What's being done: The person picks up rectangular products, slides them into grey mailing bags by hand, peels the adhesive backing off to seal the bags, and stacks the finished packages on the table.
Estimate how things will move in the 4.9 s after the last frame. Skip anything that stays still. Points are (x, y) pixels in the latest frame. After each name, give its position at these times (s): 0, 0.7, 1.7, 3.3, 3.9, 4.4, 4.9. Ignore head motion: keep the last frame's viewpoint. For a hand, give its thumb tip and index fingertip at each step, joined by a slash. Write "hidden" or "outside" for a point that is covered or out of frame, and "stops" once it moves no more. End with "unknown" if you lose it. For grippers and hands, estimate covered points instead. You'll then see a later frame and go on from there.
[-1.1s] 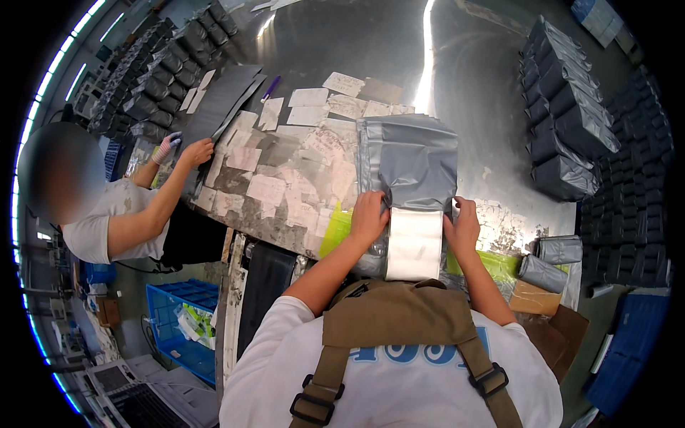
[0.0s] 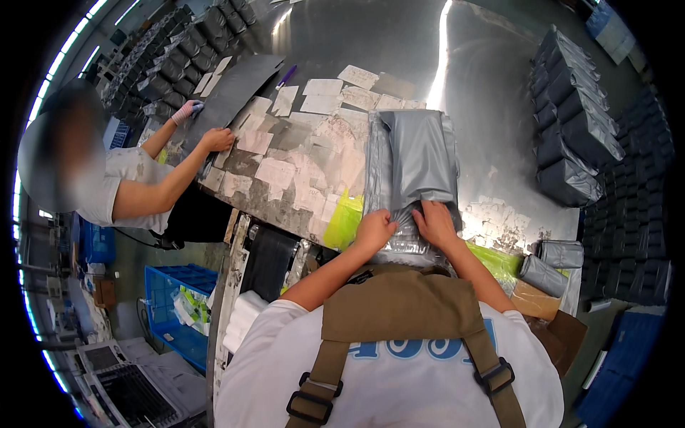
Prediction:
grey mailing bag: (420, 166) (415, 167) (414, 155) (566, 207) stops
left hand: (397, 224)/(388, 223) (384, 209)/(386, 218) (379, 196)/(380, 197) (409, 220)/(410, 198) (395, 221)/(396, 208) (395, 220)/(395, 205) (384, 238)/(382, 221)
right hand: (419, 215)/(418, 205) (441, 259)/(445, 255) (458, 196)/(457, 198) (556, 205)/(563, 170) (608, 163)/(613, 169) (607, 163)/(613, 168) (429, 233)/(425, 210)

